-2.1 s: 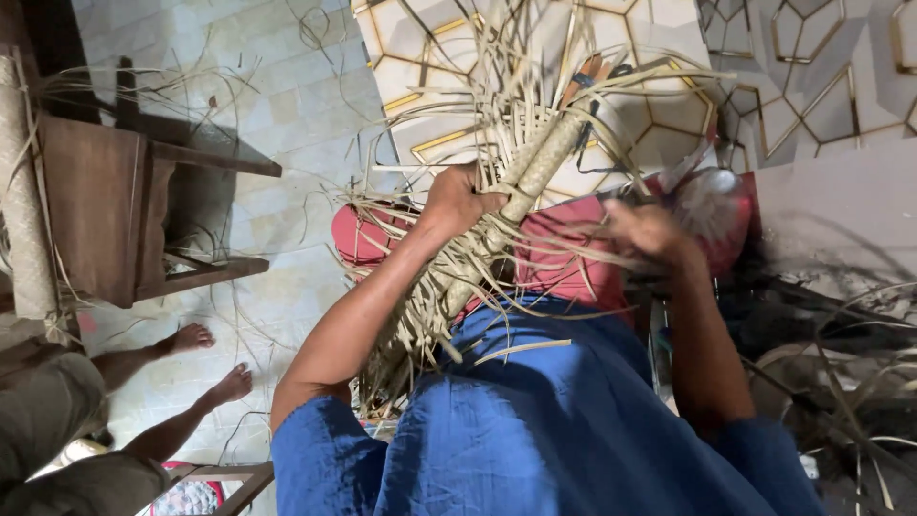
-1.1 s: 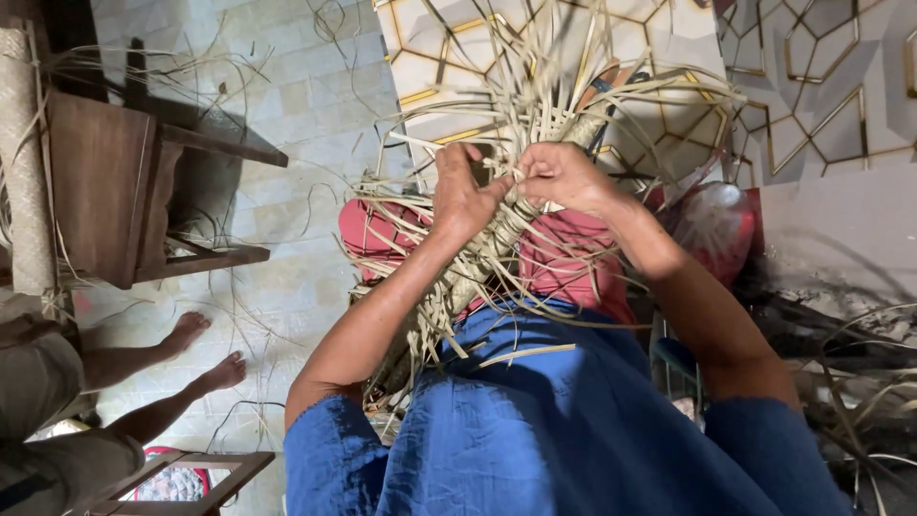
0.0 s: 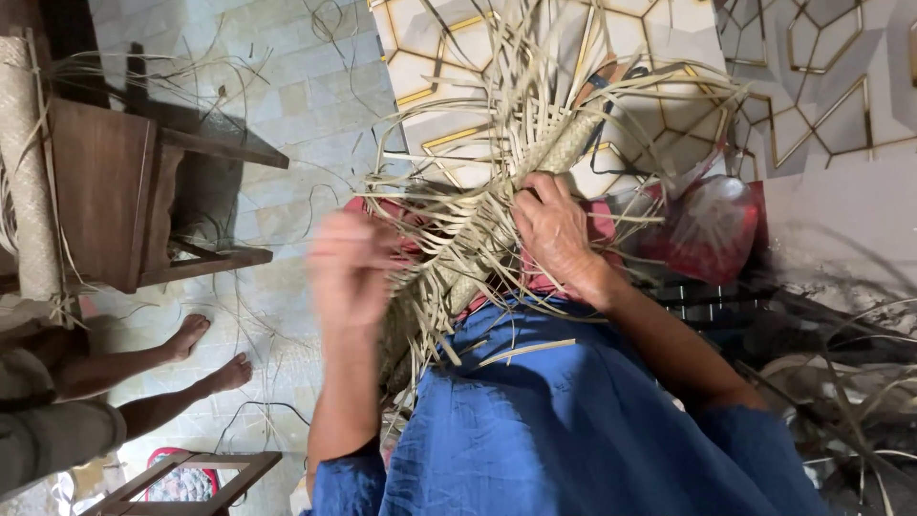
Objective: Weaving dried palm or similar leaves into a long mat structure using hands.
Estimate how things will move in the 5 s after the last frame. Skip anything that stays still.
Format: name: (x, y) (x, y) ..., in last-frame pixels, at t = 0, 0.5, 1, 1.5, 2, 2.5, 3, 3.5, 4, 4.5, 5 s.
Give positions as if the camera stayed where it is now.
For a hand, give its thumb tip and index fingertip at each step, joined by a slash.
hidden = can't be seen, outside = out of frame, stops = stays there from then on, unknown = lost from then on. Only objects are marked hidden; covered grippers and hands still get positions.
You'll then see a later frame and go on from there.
left hand: (365, 228)/(353, 229) (500, 196)/(478, 173) (481, 192)/(479, 195) (482, 192)/(489, 198) (486, 198)/(489, 200) (490, 199)/(492, 201) (490, 203)/(486, 208) (492, 194)/(486, 203) (493, 190)/(487, 199) (498, 194)/(490, 200) (501, 187)/(485, 200)
right hand: (514, 209)/(519, 209) (509, 213)/(514, 208) (517, 215)/(514, 207) (495, 165)/(501, 165) (510, 209)/(507, 213) (508, 209)/(507, 210) (517, 174)/(508, 164) (516, 193)/(515, 196) (520, 195)/(515, 192) (515, 175)/(515, 163) (518, 185)/(524, 181)

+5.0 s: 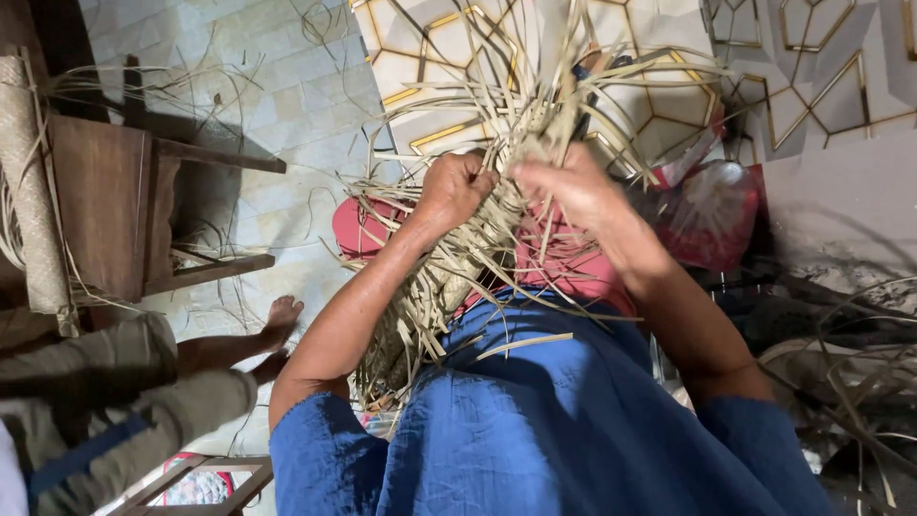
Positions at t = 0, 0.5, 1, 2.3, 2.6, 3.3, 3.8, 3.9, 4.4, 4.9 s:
left hand: (492, 183)/(476, 196) (495, 184)/(479, 193) (496, 183)/(489, 192) (512, 174)/(498, 181) (513, 176)/(510, 178) (518, 190)/(489, 198) (517, 181)/(485, 197) (516, 179)/(491, 194) (520, 183)/(505, 167) (506, 167)/(503, 141)
right hand: (505, 179)/(511, 176) (516, 174)/(503, 169) (496, 175)/(510, 177) (615, 201)/(587, 183) (510, 240)/(519, 232) (509, 230)/(521, 240) (470, 75)/(489, 32) (482, 61)/(481, 36) (506, 183)/(501, 160) (516, 177)/(505, 151)

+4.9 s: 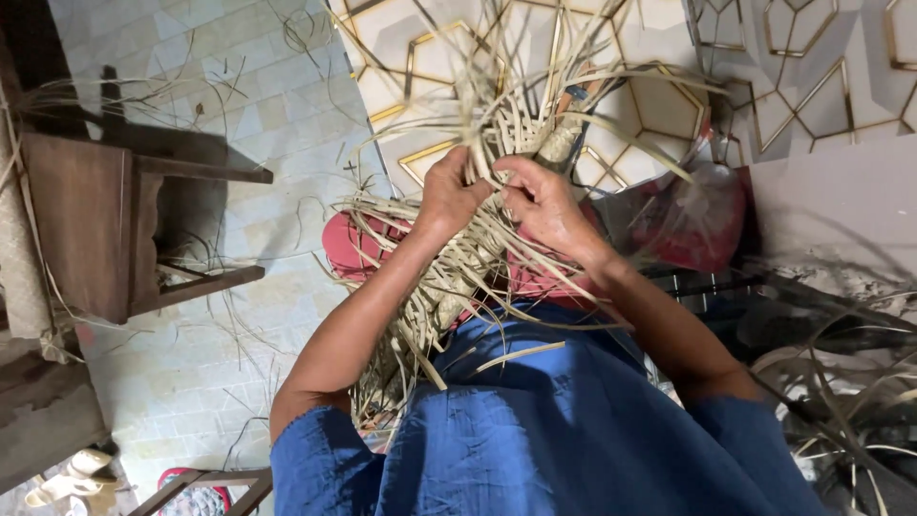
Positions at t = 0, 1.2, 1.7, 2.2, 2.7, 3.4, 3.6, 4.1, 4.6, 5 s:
left hand: (493, 185)/(490, 159) (505, 282)/(502, 287) (491, 210)/(463, 204) (472, 205)/(474, 206) (461, 207)/(472, 208) (477, 209)/(475, 209) (479, 211)/(476, 210) (477, 211)/(472, 214) (486, 204)/(472, 215) (487, 206)/(473, 215)
right hand: (505, 195)/(492, 170) (500, 231)/(500, 229) (496, 237)/(496, 234) (494, 207)/(490, 201) (498, 205)/(504, 211) (491, 223)/(491, 223) (493, 222)/(493, 227) (497, 185)/(490, 170) (501, 224)/(503, 219) (505, 222)/(503, 223)

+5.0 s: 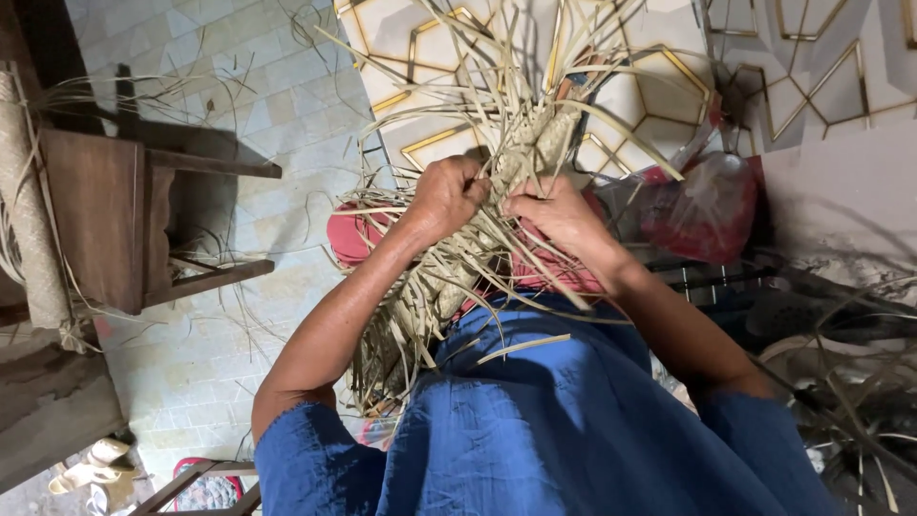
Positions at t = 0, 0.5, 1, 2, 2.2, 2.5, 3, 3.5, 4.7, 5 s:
left hand: (489, 193)/(476, 203) (490, 195)/(482, 201) (489, 189)/(484, 200) (495, 186)/(484, 191) (498, 180)/(497, 184) (492, 179)/(489, 193) (505, 174)/(495, 185) (481, 127)/(489, 139) (503, 186)/(485, 141) (497, 183)/(484, 126)
right hand: (506, 208)/(504, 210) (513, 177)/(506, 162) (508, 184)/(516, 176) (517, 142)/(508, 126) (508, 161)/(501, 153) (508, 185)/(510, 182) (647, 130)/(754, 96) (518, 245)/(523, 245) (512, 185)/(500, 166) (504, 177)/(499, 171)

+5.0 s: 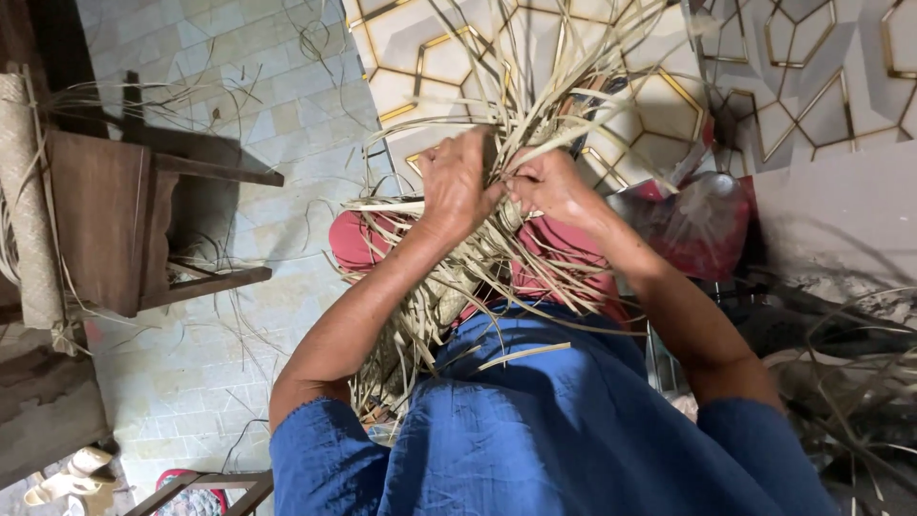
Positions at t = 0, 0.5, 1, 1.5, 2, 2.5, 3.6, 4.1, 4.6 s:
left hand: (499, 192)/(489, 137) (468, 80)/(427, 65) (506, 190)/(501, 178) (349, 186)/(326, 152) (481, 195)/(468, 197) (470, 192)/(479, 191) (486, 195)/(486, 197) stops
right hand: (507, 186)/(502, 179) (508, 191)/(502, 185) (506, 188)/(499, 184) (520, 182)/(518, 163) (517, 199)/(509, 190) (484, 171)/(478, 168) (500, 207)/(500, 203) (504, 170)/(508, 157) (519, 201)/(511, 201)

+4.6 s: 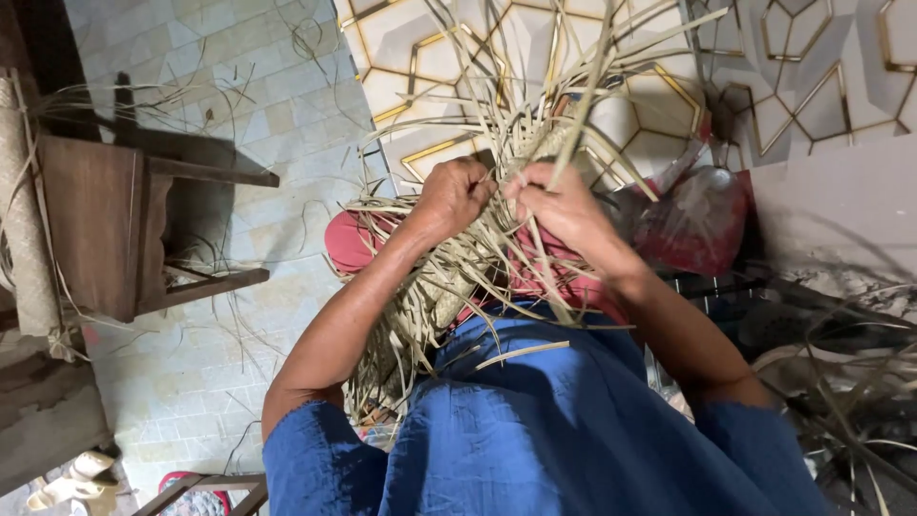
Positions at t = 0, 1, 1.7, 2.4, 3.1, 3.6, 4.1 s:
left hand: (488, 193)/(481, 204) (491, 195)/(479, 204) (498, 192)/(489, 200) (498, 185)/(488, 192) (508, 172)/(500, 190) (502, 183)/(500, 161) (488, 132)/(473, 142)
right hand: (516, 201)/(507, 201) (505, 156)/(511, 152) (516, 194)/(514, 185) (502, 164)/(502, 158) (656, 123)/(704, 140) (509, 249)/(524, 239) (513, 255)/(518, 252)

